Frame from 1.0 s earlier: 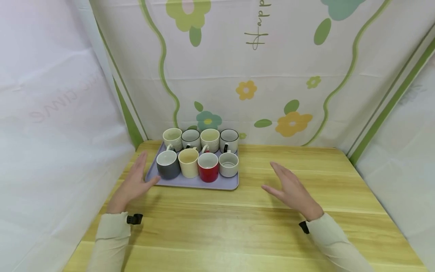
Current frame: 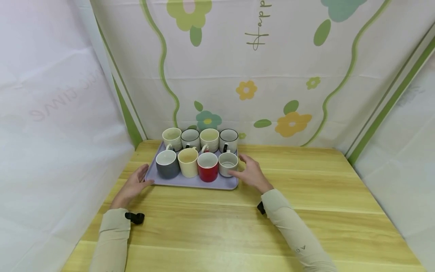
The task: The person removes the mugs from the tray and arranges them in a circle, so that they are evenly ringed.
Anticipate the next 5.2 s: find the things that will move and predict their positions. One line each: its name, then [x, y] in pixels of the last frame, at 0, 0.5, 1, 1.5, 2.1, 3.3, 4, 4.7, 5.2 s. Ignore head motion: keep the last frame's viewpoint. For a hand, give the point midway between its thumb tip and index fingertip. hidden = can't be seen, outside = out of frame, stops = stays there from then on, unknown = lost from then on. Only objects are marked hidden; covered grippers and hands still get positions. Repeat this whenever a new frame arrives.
short white mug: [228, 165] [229, 165] [229, 165] [229, 166] [245, 164] [275, 151] stops
right hand: [232, 163] [226, 164] [227, 163] [228, 165] [245, 163] [277, 150] [279, 150] [244, 157] [212, 164]

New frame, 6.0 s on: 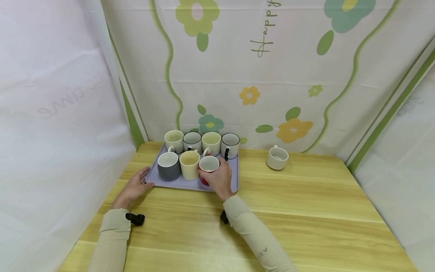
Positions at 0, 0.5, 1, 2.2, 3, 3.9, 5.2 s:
red mug: [209, 171] [214, 173] [240, 168] [263, 166] stops
right hand: [205, 167] [212, 168] [239, 164] [264, 163] [265, 159] [211, 157] [188, 161]

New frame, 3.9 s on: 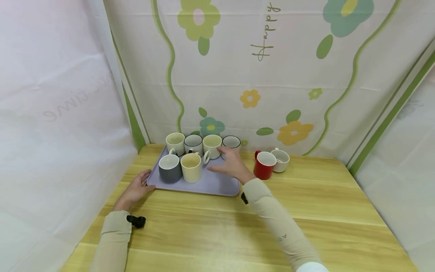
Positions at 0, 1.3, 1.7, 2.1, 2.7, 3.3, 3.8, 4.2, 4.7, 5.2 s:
pale yellow mug: [191, 168] [192, 169] [200, 173] [223, 181] [280, 192] [308, 173] [301, 164] stops
right hand: [212, 159] [189, 163] [198, 167] [220, 175] [280, 186] [310, 167] [304, 158] [301, 157] [301, 152] [262, 155]

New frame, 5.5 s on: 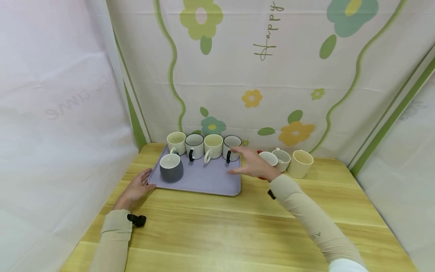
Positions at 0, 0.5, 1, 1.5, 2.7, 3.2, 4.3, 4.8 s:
dark gray mug: [171, 168] [171, 168] [171, 167] [171, 168] [222, 190] [287, 194] [320, 178] [319, 179]
right hand: [229, 161] [188, 163] [171, 163] [168, 166] [221, 190] [289, 192] [325, 176] [325, 177]

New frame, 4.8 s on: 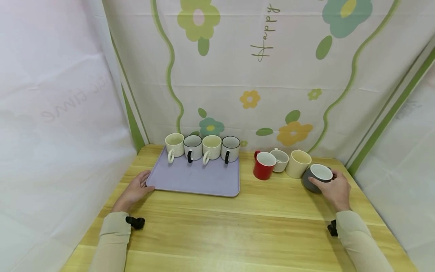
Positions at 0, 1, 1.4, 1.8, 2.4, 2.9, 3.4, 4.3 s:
white mug with black rim and handle: [230, 149] [230, 149] [230, 149] [231, 148] [230, 151] [229, 166] [269, 198] [318, 198]
right hand: [323, 176] [251, 162] [230, 158] [225, 157] [230, 157] [241, 173] [291, 203] [342, 211]

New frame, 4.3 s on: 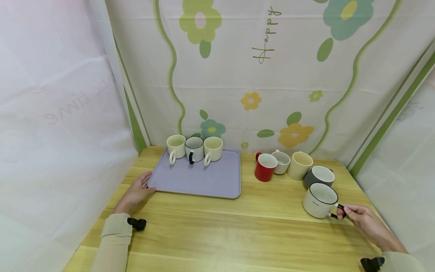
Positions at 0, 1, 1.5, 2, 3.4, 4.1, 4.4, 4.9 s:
cream mug with large round handle: [213, 149] [213, 149] [213, 149] [213, 149] [213, 154] [227, 176] [259, 189] [305, 207]
right hand: [344, 213] [347, 196] [292, 175] [235, 163] [212, 163] [238, 180] [276, 198] [326, 225]

